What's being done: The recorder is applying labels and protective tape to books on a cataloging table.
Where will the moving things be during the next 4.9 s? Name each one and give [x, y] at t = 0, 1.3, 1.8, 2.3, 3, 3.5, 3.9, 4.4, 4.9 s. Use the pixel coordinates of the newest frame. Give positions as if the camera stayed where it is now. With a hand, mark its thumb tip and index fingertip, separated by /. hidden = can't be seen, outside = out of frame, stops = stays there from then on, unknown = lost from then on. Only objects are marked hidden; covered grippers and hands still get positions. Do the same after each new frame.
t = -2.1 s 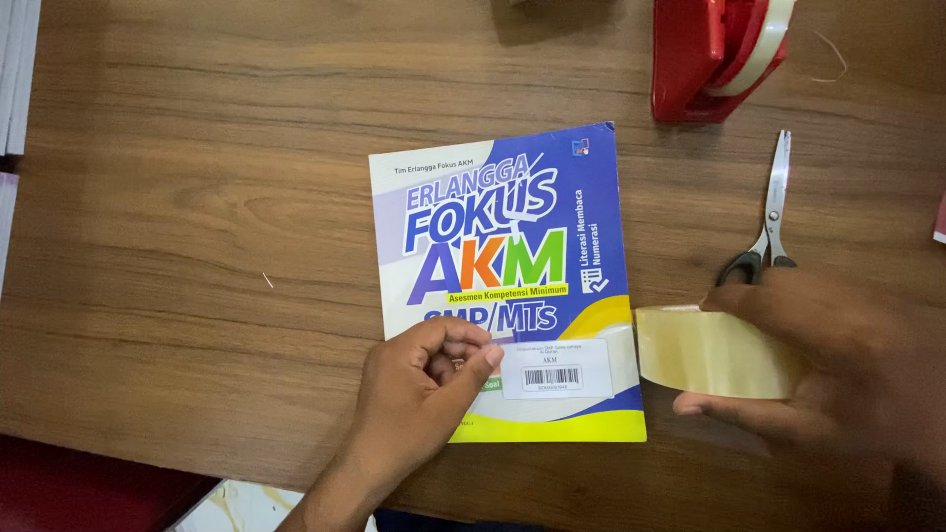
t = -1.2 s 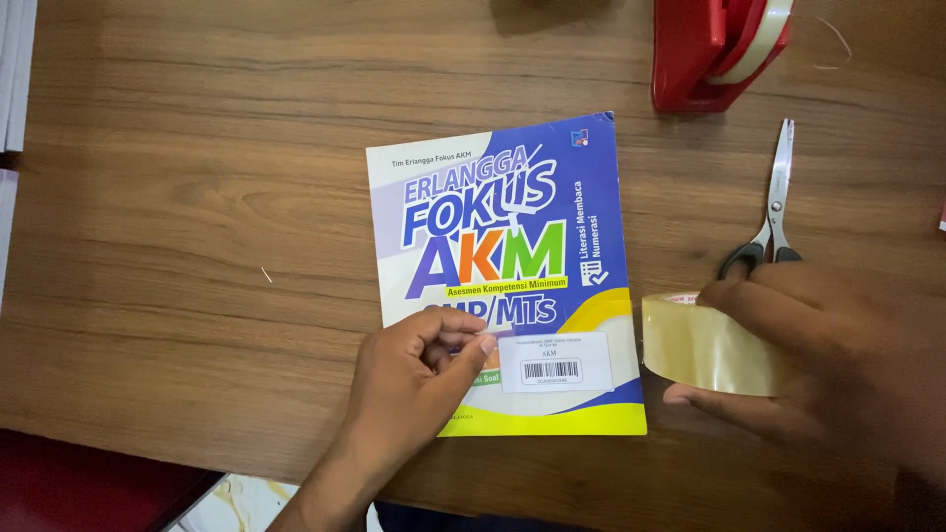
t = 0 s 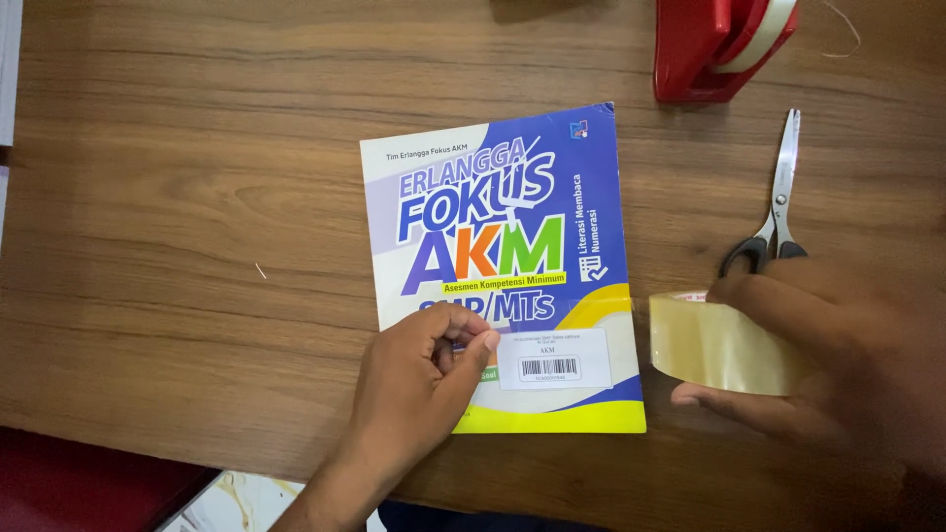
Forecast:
left hand: [488, 347]/[486, 343] [493, 335]/[466, 315] [497, 334]/[468, 318] [492, 334]/[470, 322] [496, 335]/[471, 330] [496, 335]/[473, 334] [498, 335]/[476, 336] [498, 336]/[475, 326] [543, 375]/[519, 319]
right hand: [702, 402]/[721, 306] [696, 382]/[707, 296] [692, 379]/[708, 296] [690, 381]/[707, 296] [677, 375]/[701, 294] [679, 379]/[705, 299] [676, 378]/[709, 298] [676, 375]/[704, 292] [673, 365]/[711, 298]

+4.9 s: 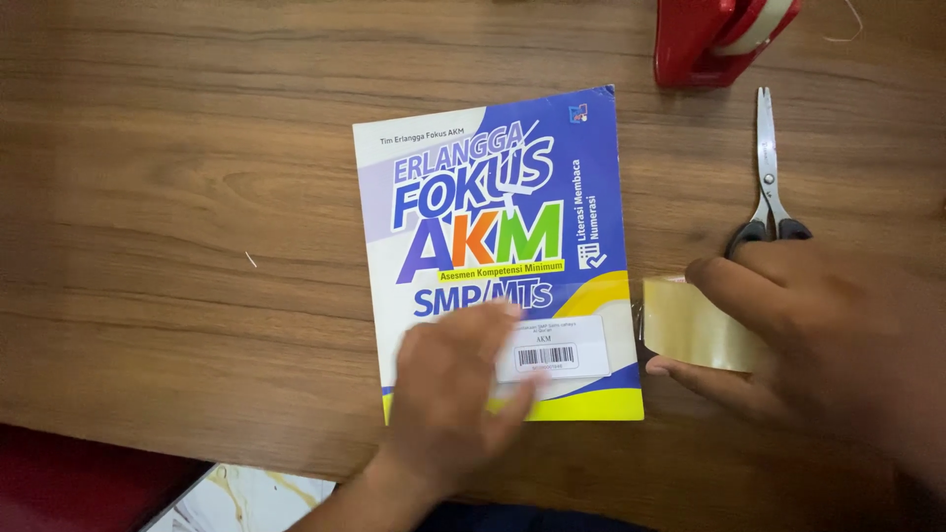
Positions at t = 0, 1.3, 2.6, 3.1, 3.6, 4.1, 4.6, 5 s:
blue and white Erlangga Fokus AKM book: [498, 260] [498, 260] [498, 277] [491, 306] stops
wide roll of clear packing tape: [715, 324] [764, 308] [771, 308] [765, 304] [775, 306] stops
black-handled scissors: [769, 188] [769, 188] [711, 441] [691, 433] [662, 395] [661, 390] stops
left hand: [540, 369]/[515, 312] [689, 310]/[705, 243] [693, 309]/[652, 279] [681, 313]/[656, 280] [700, 317]/[652, 296] [703, 322]/[649, 301] [701, 321]/[660, 299] [703, 322]/[657, 298]
right hand: [672, 359]/[711, 290] [852, 308]/[875, 207] [708, 521]/[745, 480] [682, 514]/[734, 497] [655, 472]/[714, 451] [648, 470]/[707, 468] [643, 464]/[700, 471] [648, 460]/[700, 472]

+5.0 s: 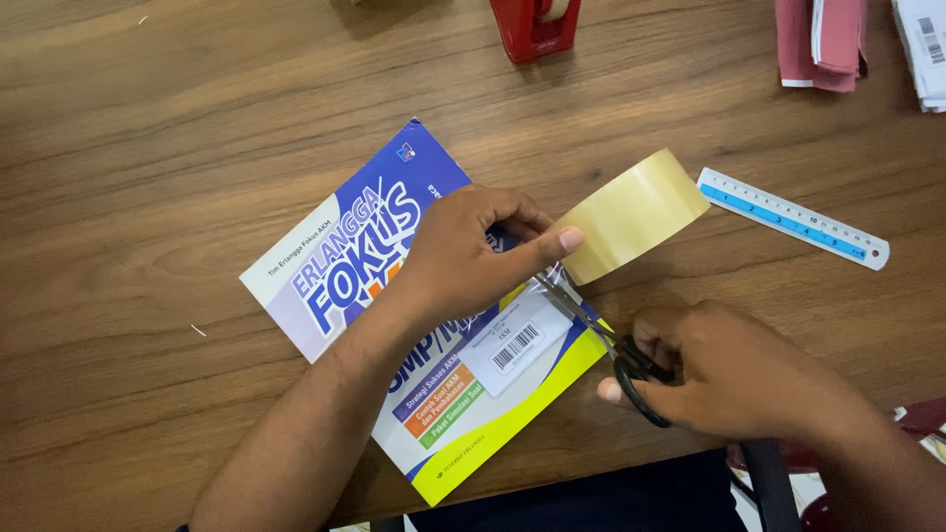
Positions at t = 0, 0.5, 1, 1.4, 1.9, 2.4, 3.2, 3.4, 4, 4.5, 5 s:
wide roll of clear packing tape: [630, 216] [626, 215] [628, 219] [625, 219] [624, 221] [619, 220] [638, 208] [633, 200] [655, 180] [654, 174] [600, 129]
black-handled scissors: [596, 327] [597, 343] [599, 348] [595, 344] [594, 344] [592, 341] [718, 285] [714, 267] stops
left hand: [573, 246]/[546, 247] [570, 246]/[544, 250] [568, 248]/[543, 252] [567, 248]/[543, 254] [568, 248]/[544, 251] [561, 234]/[553, 237] [592, 216]/[565, 217] [599, 207]/[564, 216] [574, 214]/[585, 185] [540, 188]/[529, 131] [457, 251]/[397, 191]
right hand: [609, 397]/[659, 392] [615, 398]/[648, 399] [614, 396]/[645, 404] [606, 392]/[636, 403] [610, 394]/[647, 402] [610, 383]/[633, 395] [750, 354]/[768, 261] [753, 323]/[767, 229] [756, 268]/[766, 209] [690, 203]/[674, 125] [619, 182]/[650, 50]

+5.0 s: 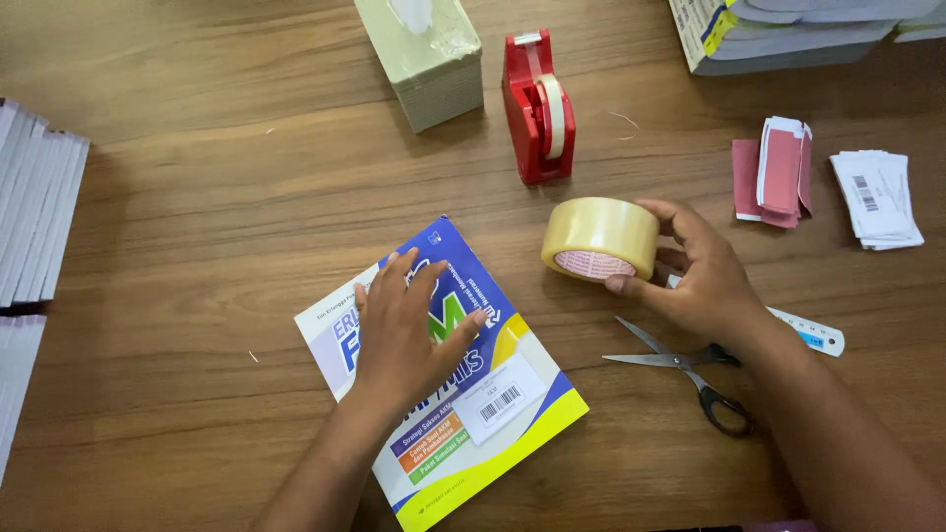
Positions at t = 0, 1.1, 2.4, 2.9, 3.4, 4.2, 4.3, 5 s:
blue and white Erlangga Fokus AKM book: [439, 365] [443, 354] [441, 341] [436, 342] [440, 324] [422, 309] stops
wide roll of clear packing tape: [600, 241] [577, 170] [547, 172] [547, 172] [547, 172] [524, 283] [520, 290] [516, 295]
left hand: [481, 315]/[444, 265] [454, 317]/[422, 263] [463, 388]/[428, 281] [424, 328]/[425, 280] [427, 309]/[431, 265] [467, 330]/[422, 246] [478, 337]/[429, 253] [473, 337]/[452, 295]
right hand: [613, 280]/[639, 194] [590, 203]/[641, 116] [510, 469]/[542, 332] [497, 458]/[536, 323] [578, 231]/[617, 99] [533, 333]/[575, 289] [536, 337]/[570, 298] [538, 349]/[576, 323]

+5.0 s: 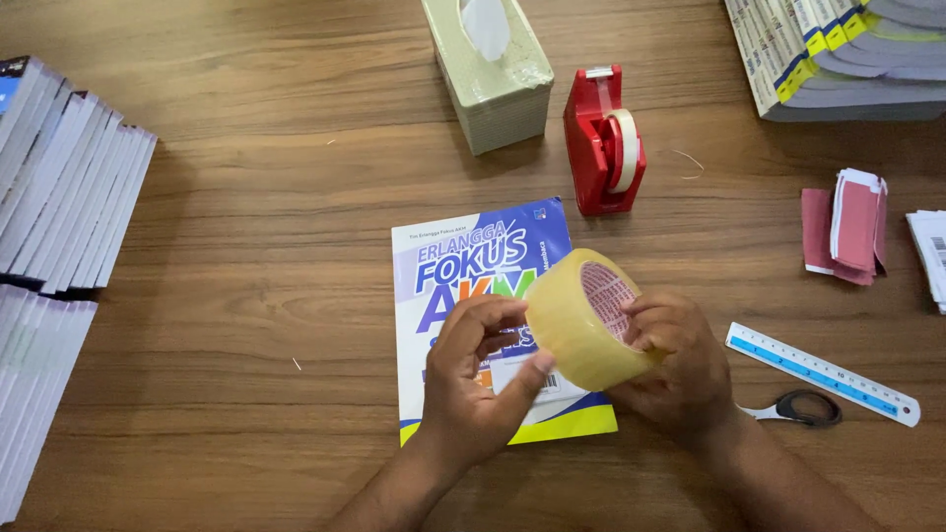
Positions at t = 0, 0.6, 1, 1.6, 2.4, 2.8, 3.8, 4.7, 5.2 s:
wide roll of clear packing tape: [591, 319] [595, 330] [603, 332] [606, 336] [592, 326] [591, 328] [595, 323] [590, 337] [576, 346]
left hand: [546, 356]/[526, 313] [545, 376]/[535, 330] [540, 357]/[534, 341] [540, 354]/[533, 347] [526, 353]/[521, 347] [521, 350]/[516, 341] [528, 340]/[524, 335] [551, 361]/[521, 362] [539, 357]/[532, 356]
right hand: [591, 377]/[635, 354] [570, 403]/[562, 360] [558, 401]/[563, 356] [555, 401]/[569, 362] [554, 392]/[574, 360] [549, 393]/[576, 368] [552, 386]/[581, 367] [560, 399]/[581, 381] [558, 426]/[583, 381]

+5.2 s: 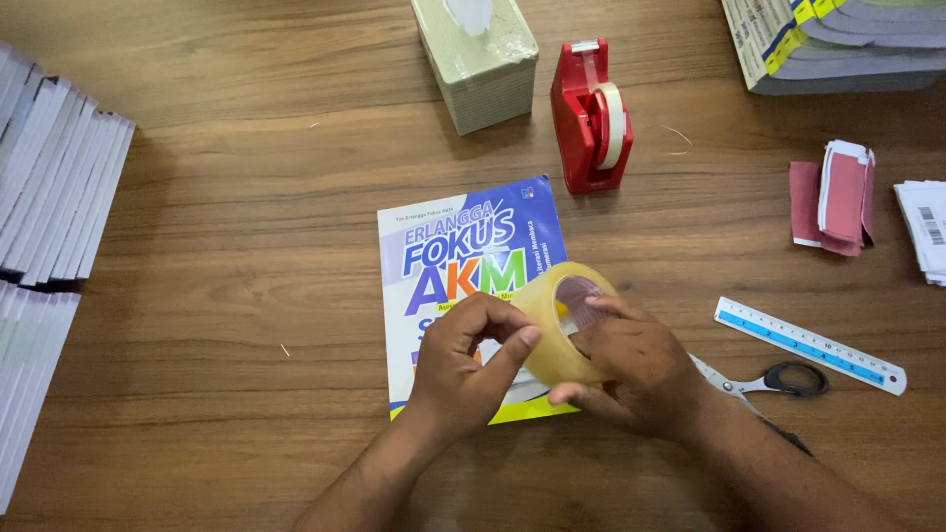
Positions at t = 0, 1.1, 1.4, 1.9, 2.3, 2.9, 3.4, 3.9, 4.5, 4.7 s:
wide roll of clear packing tape: [568, 325] [652, 391] [668, 380] [667, 387] [684, 388] [678, 377] [670, 376] stops
left hand: [531, 337]/[523, 337] [498, 396]/[489, 380] [491, 386]/[485, 376] [485, 387]/[480, 385] [480, 392]/[475, 389] [478, 377]/[474, 383] [486, 389]/[474, 372] [486, 388]/[471, 375] [487, 389]/[469, 383] [487, 391]/[469, 385]
right hand: [552, 406]/[576, 360] [636, 451]/[622, 353] [693, 421]/[661, 342] [685, 422]/[682, 366] [697, 414]/[690, 374] [694, 428]/[674, 345] [676, 429]/[660, 343] [668, 421]/[659, 346] [676, 428]/[659, 346] [673, 427]/[659, 346]

